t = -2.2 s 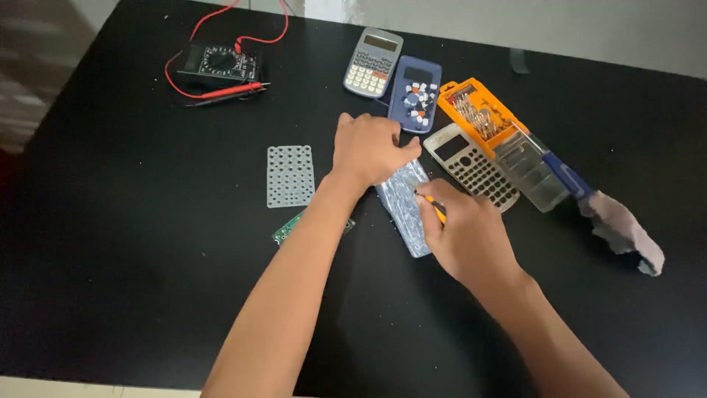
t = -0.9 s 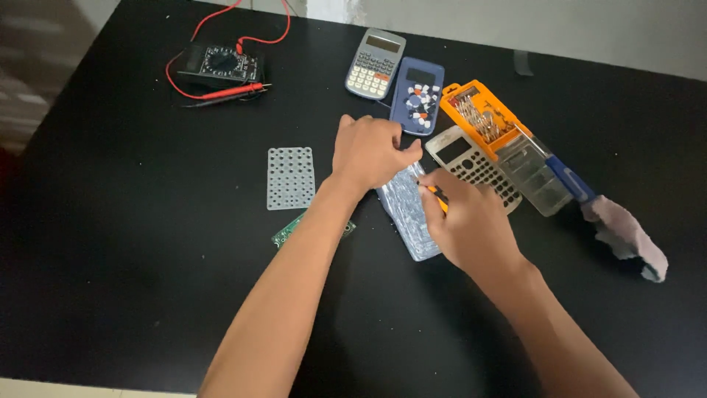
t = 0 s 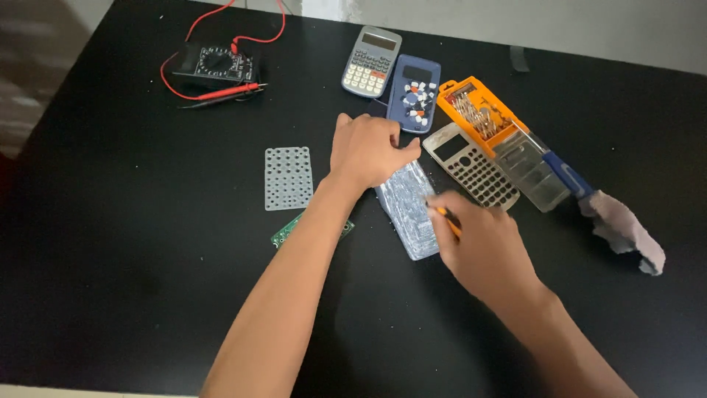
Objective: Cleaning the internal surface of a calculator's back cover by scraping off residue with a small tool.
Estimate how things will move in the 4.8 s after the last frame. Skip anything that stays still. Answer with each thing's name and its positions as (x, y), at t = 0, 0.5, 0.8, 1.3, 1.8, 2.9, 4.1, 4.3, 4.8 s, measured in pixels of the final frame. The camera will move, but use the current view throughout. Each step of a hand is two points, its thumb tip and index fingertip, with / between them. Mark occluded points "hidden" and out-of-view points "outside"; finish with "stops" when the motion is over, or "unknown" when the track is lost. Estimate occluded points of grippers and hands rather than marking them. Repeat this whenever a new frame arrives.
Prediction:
small orange-handled screwdriver: (449, 219) (444, 218) (440, 220) (429, 213) (449, 246) (455, 251) (468, 235) (472, 240) (462, 214)
left hand: (421, 140)/(393, 158) (429, 139)/(394, 158) (431, 153)/(394, 158) stops
right hand: (435, 209)/(433, 209) (429, 213)/(429, 202) (428, 212)/(420, 202) (420, 203)/(413, 199) (431, 238)/(423, 229) (442, 249)/(441, 236) (451, 227)/(451, 219) (454, 231)/(455, 225) (447, 204)/(441, 204)

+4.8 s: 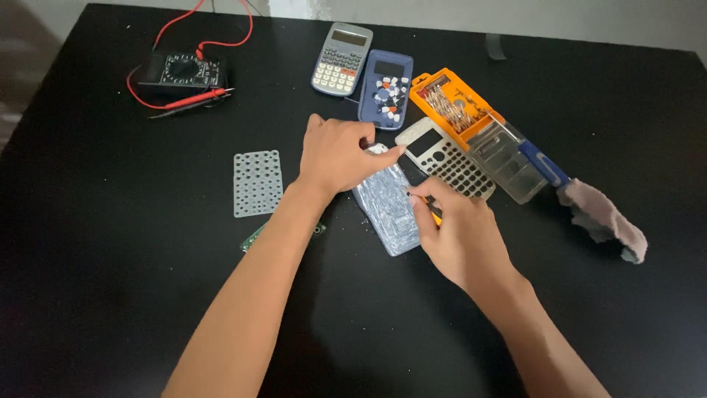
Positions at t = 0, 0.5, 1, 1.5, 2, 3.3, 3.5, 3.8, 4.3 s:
small orange-handled screwdriver: (432, 210) (435, 198) (426, 199) (428, 199) (430, 199) (422, 195) (426, 200) (425, 194) (423, 194)
right hand: (416, 200)/(412, 201) (414, 188)/(408, 193) (411, 191)/(410, 190) (409, 188)/(406, 186) (411, 187)/(409, 184) (406, 191)/(404, 187) (410, 190)/(406, 185) (407, 184)/(404, 178) (406, 184)/(404, 180)

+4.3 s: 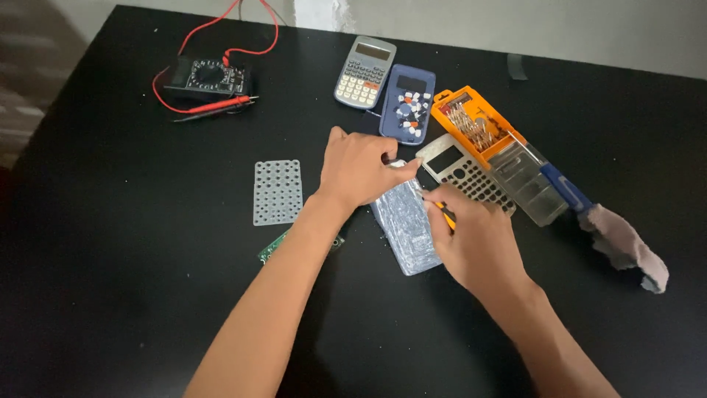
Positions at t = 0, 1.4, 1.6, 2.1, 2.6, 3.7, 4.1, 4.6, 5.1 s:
small orange-handled screwdriver: (445, 213) (441, 212) (439, 209) (447, 210) (453, 212) (460, 224) (455, 222) (451, 218) (452, 214)

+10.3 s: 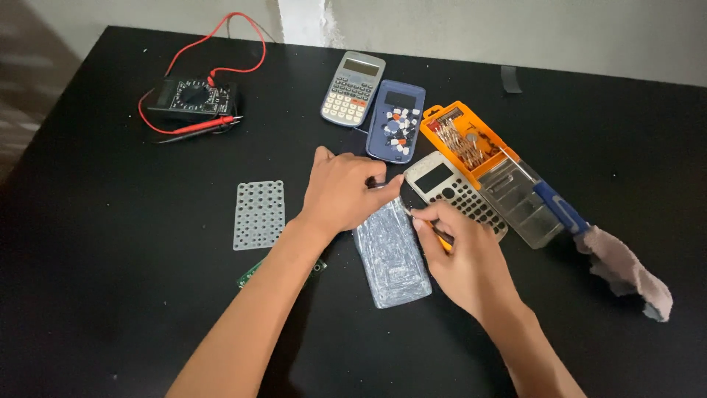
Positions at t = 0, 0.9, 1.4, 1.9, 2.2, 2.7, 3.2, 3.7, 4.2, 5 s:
blue calculator back cover with white residue: (390, 245) (390, 246) (389, 245) (389, 245) (389, 244) (388, 244) (389, 243) (389, 227) (385, 219) (419, 242)
small orange-handled screwdriver: (441, 237) (443, 235) (441, 234) (438, 233) (438, 232) (442, 236) (438, 240) (453, 203) (474, 203) (488, 203)
left hand: (401, 177)/(370, 198) (403, 178)/(369, 198) (400, 179)/(371, 197) (401, 179)/(374, 197) (399, 179)/(372, 196) (402, 180)/(372, 196) (402, 179)/(370, 196) (396, 159)/(368, 186) (381, 143)/(373, 166) (471, 207)/(443, 215)
right hand: (423, 224)/(412, 220) (422, 225)/(413, 221) (421, 221)/(410, 216) (415, 220)/(406, 212) (417, 219)/(408, 211) (420, 225)/(410, 217) (416, 226)/(406, 221) (462, 198)/(447, 188) (460, 199)/(445, 212) (474, 194)/(461, 211)

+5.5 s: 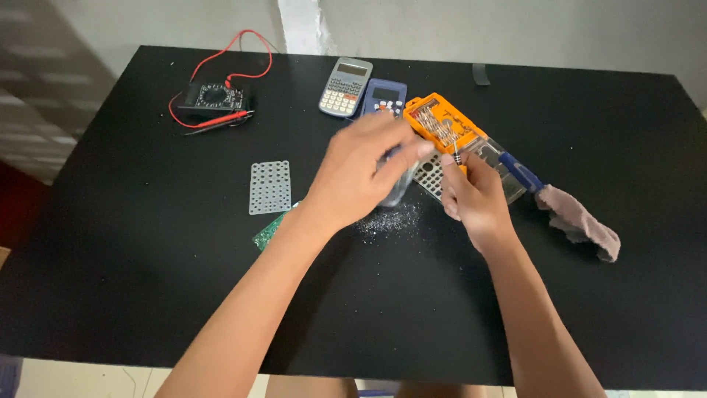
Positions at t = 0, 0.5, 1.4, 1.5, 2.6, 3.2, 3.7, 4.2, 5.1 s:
blue calculator back cover with white residue: (398, 177) (391, 167) (385, 185) (386, 190) (366, 213) (370, 215) (371, 217) stops
small orange-handled screwdriver: (461, 166) (459, 165) (457, 170) (455, 169) (416, 177) (414, 233) (409, 235) (405, 232) (401, 229)
left hand: (428, 147)/(414, 158) (418, 134)/(406, 146) (338, 154)/(352, 165) (349, 155)/(363, 173) (358, 152)/(360, 163) (387, 152)/(367, 164) (374, 155)/(365, 165) stops
right hand: (448, 158)/(439, 174) (444, 156)/(435, 172) (432, 174)/(430, 172) (430, 170)/(429, 168) (397, 174)/(408, 153) (407, 236)/(403, 214) (408, 233)/(392, 224) (406, 226)/(393, 229) (400, 224)/(395, 236)

